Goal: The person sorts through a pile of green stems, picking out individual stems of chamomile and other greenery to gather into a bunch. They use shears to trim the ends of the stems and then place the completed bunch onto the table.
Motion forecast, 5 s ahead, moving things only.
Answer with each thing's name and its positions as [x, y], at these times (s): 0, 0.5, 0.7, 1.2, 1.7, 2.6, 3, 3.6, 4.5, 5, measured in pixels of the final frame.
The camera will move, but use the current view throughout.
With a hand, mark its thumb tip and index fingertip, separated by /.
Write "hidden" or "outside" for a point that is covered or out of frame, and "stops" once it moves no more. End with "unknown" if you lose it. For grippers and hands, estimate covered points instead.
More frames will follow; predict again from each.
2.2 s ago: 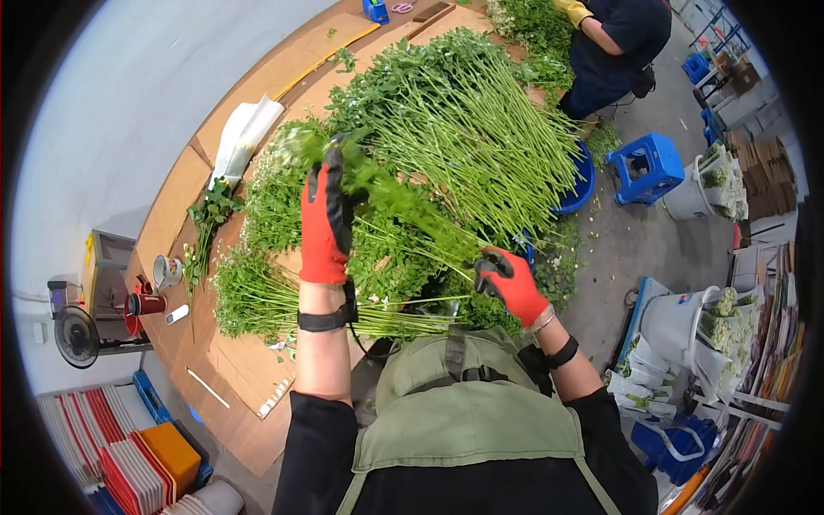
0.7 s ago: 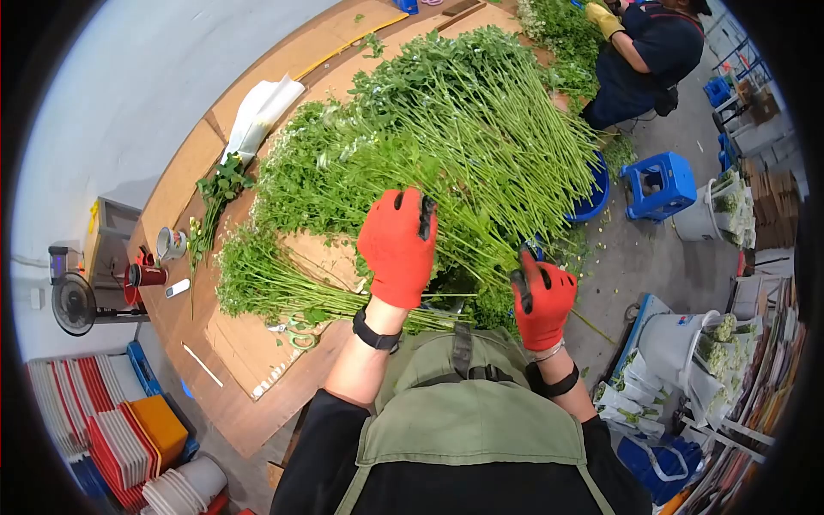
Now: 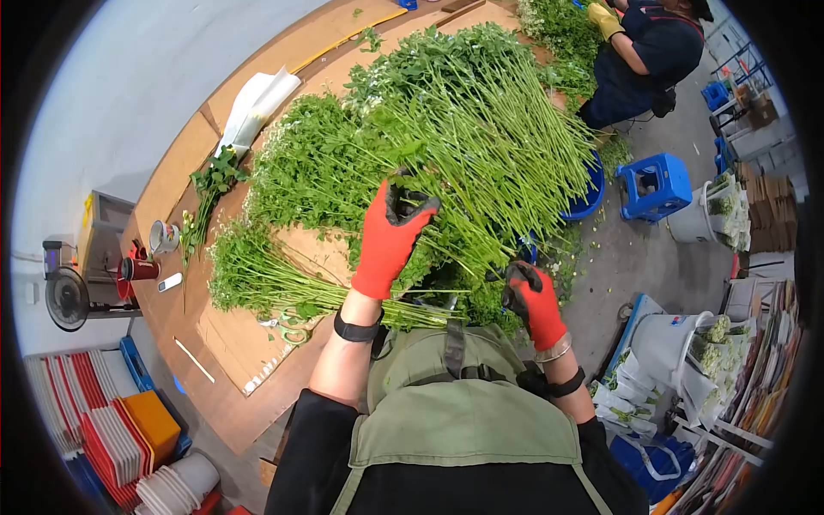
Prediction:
leafy chamomile stem bunch: [451, 212] [457, 216] [453, 215] [460, 213] [468, 212] [477, 206] [467, 210] [457, 217] [473, 206] [467, 212]
left hand: [432, 213]/[410, 169] [423, 202]/[401, 168] [440, 213]/[411, 176] [381, 200]/[371, 184] [447, 209]/[443, 200] [428, 210]/[426, 205] [425, 200]/[420, 194] [411, 212]/[412, 203] [373, 190]/[358, 181] [434, 182]/[382, 136]
right hand: [514, 280]/[509, 268] [519, 289]/[523, 270] [516, 287]/[521, 265] [528, 291]/[530, 275] [527, 281]/[518, 282] [530, 287]/[526, 294] [529, 287]/[524, 292] [522, 294]/[515, 288] [531, 295]/[528, 287] [528, 297]/[526, 293]

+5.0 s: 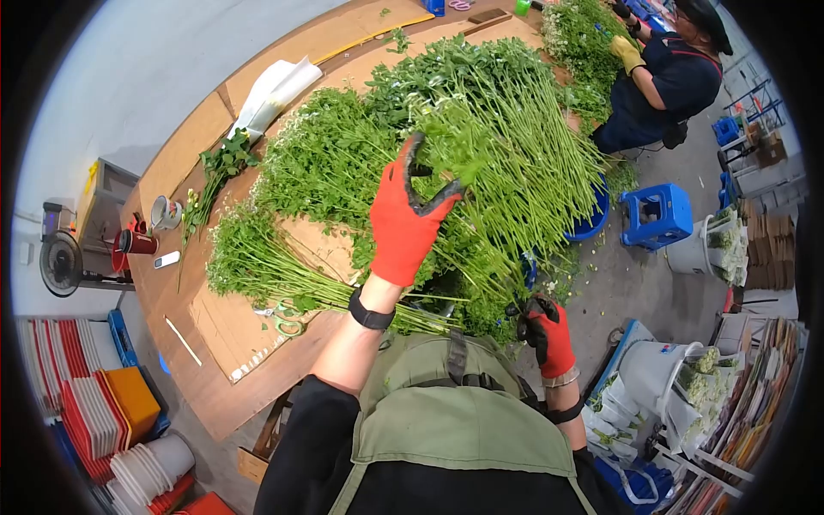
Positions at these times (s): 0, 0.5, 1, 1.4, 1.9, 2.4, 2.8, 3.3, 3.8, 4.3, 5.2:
leafy chamomile stem bunch: [479, 221] [483, 227] [474, 228] [466, 228] [467, 225] [472, 226] [467, 224] [463, 233] [453, 238] stops
left hand: [455, 188]/[410, 137] [379, 158]/[370, 140] [456, 197]/[429, 155] [421, 185]/[415, 169] [420, 193]/[421, 186] [427, 203]/[415, 184] [422, 206]/[389, 172] [376, 171]/[352, 157] [349, 180]/[341, 169] [422, 186]/[418, 158] [446, 193]/[454, 195]
right hand: [529, 311]/[528, 307] [533, 313]/[532, 316] [525, 313]/[534, 293] [531, 313]/[540, 292] [535, 306]/[547, 289] [543, 309]/[555, 289] [546, 314]/[560, 290] [548, 322]/[561, 300] [542, 321]/[552, 298] [539, 320]/[549, 299] [508, 307]/[514, 278]

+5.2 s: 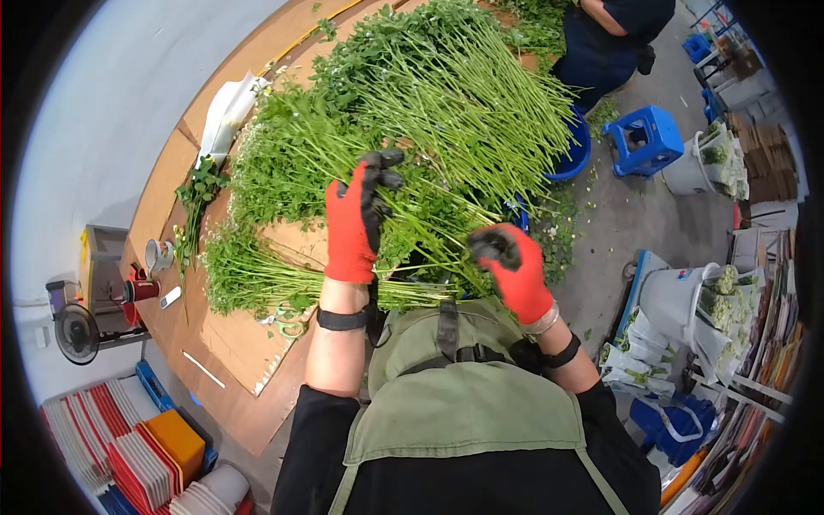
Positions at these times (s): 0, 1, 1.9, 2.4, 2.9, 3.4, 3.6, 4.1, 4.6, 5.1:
leafy chamomile stem bunch: [393, 200] [397, 205] [303, 288] hidden hidden hidden hidden hidden hidden hidden
chamomile stem with white flowers: hidden hidden hidden [359, 187] [369, 171] [371, 186] [384, 190] [335, 191] [367, 191] [381, 189]
left hand: [375, 158]/[390, 158] [370, 161]/[393, 152] [225, 269]/[220, 279] [326, 274]/[316, 269] [309, 206]/[310, 194] [329, 183]/[331, 145] [341, 188]/[348, 158] [273, 164]/[302, 159] [337, 177]/[348, 141] [359, 171]/[360, 154]
right hand: [482, 259]/[479, 227] [480, 236]/[485, 211] [437, 293]/[422, 274] [415, 214]/[410, 197] [464, 219]/[464, 201] [466, 278]/[450, 251] [439, 240]/[432, 223] [554, 232]/[547, 236] [388, 229]/[389, 178] [381, 234]/[386, 192]

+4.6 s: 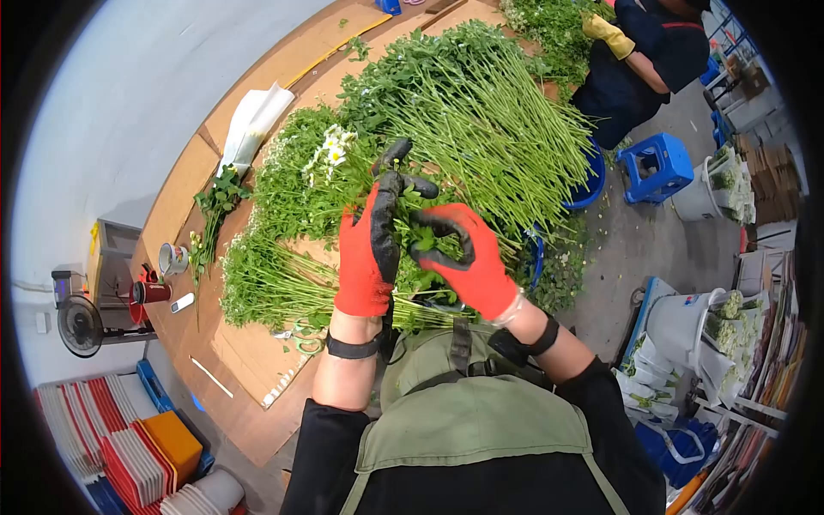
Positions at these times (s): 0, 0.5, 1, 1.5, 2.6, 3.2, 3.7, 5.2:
chamomile stem with white flowers: [412, 221] [424, 220] [398, 208] [442, 198] [395, 192] [459, 201] [464, 208] [445, 210]
left hand: [382, 205]/[396, 171] [405, 202]/[404, 184] [376, 178]/[380, 166] [334, 178]/[343, 157] [318, 131]/[340, 135] [451, 193]/[463, 193] [445, 169]/[466, 187] [417, 175]/[438, 187]
right hand: [430, 259]/[434, 210] [421, 263]/[428, 223] [484, 283]/[484, 259] [509, 272]/[517, 244] [540, 296]/[550, 273] [499, 227]/[501, 206] [496, 256]/[471, 213] [534, 221]/[541, 194]

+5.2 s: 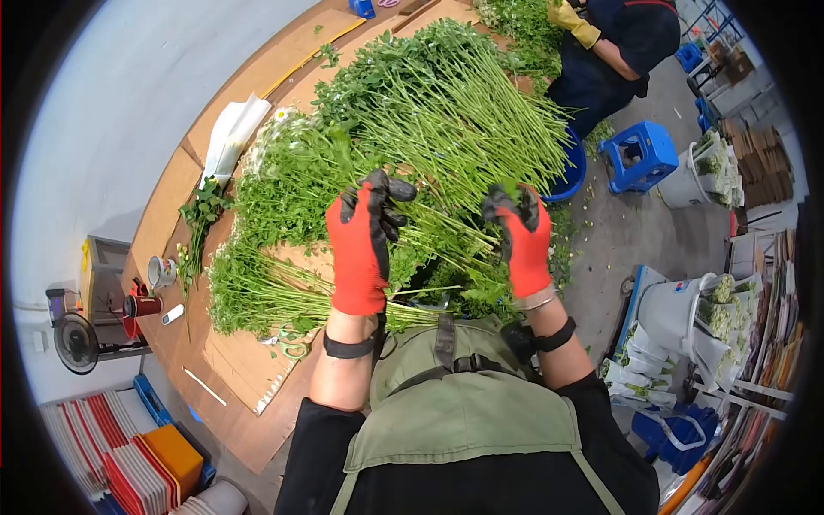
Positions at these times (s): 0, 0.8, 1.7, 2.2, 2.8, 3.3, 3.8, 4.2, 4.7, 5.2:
chamomile stem with white flowers: [402, 209] [429, 180] [340, 194] [297, 296] hidden hidden hidden hidden hidden hidden
chamomile stem with white and yellow flowers: hidden hidden hidden [391, 226] [345, 161] [377, 232] [400, 225] [393, 231] [387, 233] [393, 230]
left hand: [372, 176]/[394, 187] [445, 213]/[442, 182] [280, 169]/[300, 162] [233, 278]/[239, 280] [291, 286]/[292, 280] [286, 202]/[319, 202] [371, 251]/[374, 220] [373, 225]/[357, 213] [353, 240]/[354, 202] [354, 233]/[360, 196]
right hand: [499, 214]/[506, 187] [464, 249]/[461, 220] [483, 272]/[483, 245] [466, 265]/[457, 247] [426, 203]/[426, 185] [489, 286]/[485, 268] [428, 268]/[426, 243] [416, 258]/[418, 219] [457, 259]/[445, 230] [454, 231]/[451, 214]

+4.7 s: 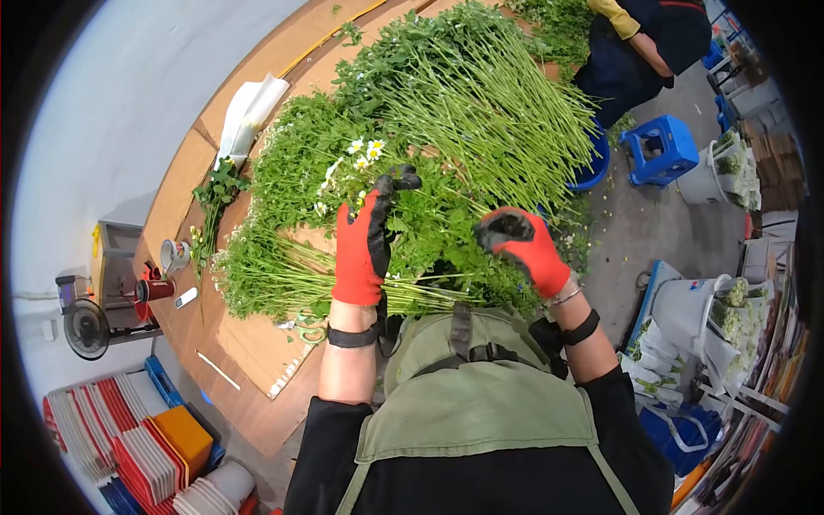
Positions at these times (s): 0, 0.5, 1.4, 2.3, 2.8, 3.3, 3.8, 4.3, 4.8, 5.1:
chamomile stem with white and yellow flowers: [418, 219] [426, 216] [434, 185] [446, 218] [442, 217] [439, 219] [431, 217] [371, 206] [447, 214] [447, 214]
left hand: [381, 225]/[385, 185] [384, 218]/[393, 180] [366, 173]/[366, 146] [419, 197]/[406, 179] [418, 175]/[421, 169] [407, 181]/[410, 174] [377, 175]/[388, 168] [279, 146]/[292, 136] [390, 163]/[407, 161] [411, 185]/[404, 165]
right hand: [491, 248]/[480, 218] [487, 219]/[484, 201] [472, 239]/[474, 208] [466, 235]/[471, 207] [473, 250]/[470, 208] [512, 254]/[517, 218] [490, 231]/[483, 204] [490, 285]/[491, 262] [479, 230]/[478, 202] [467, 230]/[469, 196]

